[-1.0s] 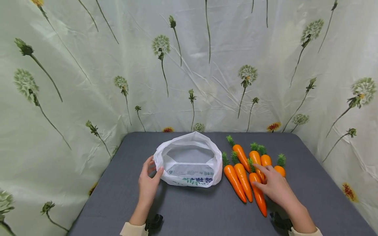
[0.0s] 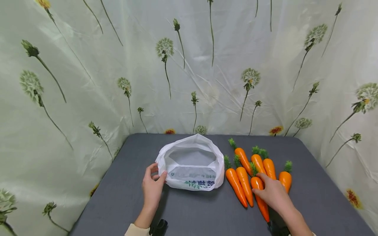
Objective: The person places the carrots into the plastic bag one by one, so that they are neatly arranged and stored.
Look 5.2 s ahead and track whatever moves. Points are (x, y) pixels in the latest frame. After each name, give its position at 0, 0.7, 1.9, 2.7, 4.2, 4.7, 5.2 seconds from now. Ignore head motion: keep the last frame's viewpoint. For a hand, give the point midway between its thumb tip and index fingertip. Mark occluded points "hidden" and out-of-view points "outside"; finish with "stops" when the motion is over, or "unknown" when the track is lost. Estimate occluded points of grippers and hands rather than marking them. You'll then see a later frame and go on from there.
orange toy carrot: (260, 195) (258, 185) (225, 165) (194, 162) (189, 177) (189, 179) (194, 179)
right hand: (254, 184) (253, 173) (218, 155) (187, 160) (185, 178) (185, 175) (193, 167)

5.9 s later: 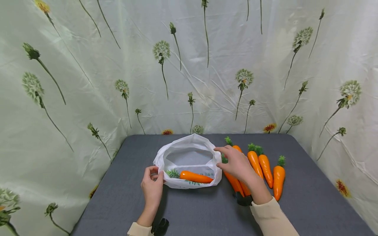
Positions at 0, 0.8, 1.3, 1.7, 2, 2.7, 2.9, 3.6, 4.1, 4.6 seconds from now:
orange toy carrot: (245, 187) (245, 187) (245, 187) (245, 177) (245, 178) (247, 179) (247, 179) (243, 173) (241, 166) (237, 161)
right hand: (214, 159) (232, 166) (237, 169) (237, 170) (238, 171) (239, 172) (240, 172) (239, 166) (236, 159) (232, 153)

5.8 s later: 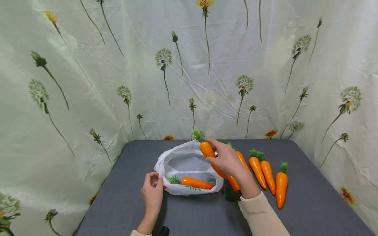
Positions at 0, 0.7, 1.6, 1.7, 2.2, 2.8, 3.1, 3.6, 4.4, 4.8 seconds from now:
orange toy carrot: (210, 155) (201, 157) (195, 169) (195, 170) (194, 173) (194, 174) (197, 175) stops
right hand: (204, 150) (196, 153) (191, 169) (191, 170) (191, 173) (191, 172) (192, 168) (198, 161) (217, 161) (224, 165)

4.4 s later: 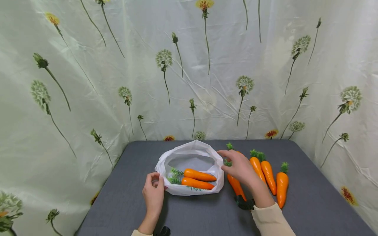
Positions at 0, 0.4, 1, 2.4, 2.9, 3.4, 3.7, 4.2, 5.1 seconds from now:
orange toy carrot: (236, 187) (236, 187) (236, 187) (236, 189) (237, 185) (237, 181) (237, 178) (235, 174) (229, 164)
right hand: (218, 161) (224, 165) (229, 173) (229, 179) (231, 176) (232, 171) (232, 169) (231, 164) (222, 155)

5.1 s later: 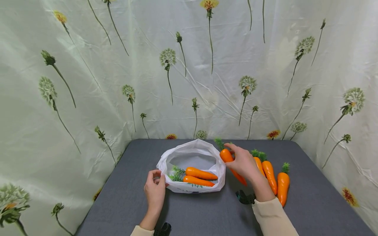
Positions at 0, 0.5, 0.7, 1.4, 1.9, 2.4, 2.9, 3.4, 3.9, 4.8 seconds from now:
orange toy carrot: (231, 163) (221, 155) (214, 153) (202, 149) (199, 156) (198, 162) (196, 165) (195, 166) (199, 166) (199, 166)
right hand: (224, 154) (214, 149) (207, 148) (196, 148) (193, 156) (192, 163) (191, 164) (190, 166) (193, 160) (206, 149)

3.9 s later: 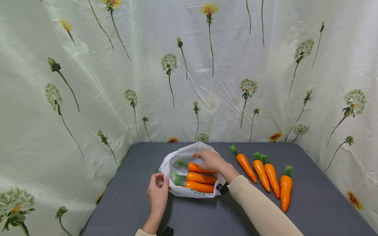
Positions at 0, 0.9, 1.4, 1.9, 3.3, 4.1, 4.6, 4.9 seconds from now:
right hand: (195, 163) (207, 152) (223, 151) (233, 153) (237, 161) stops

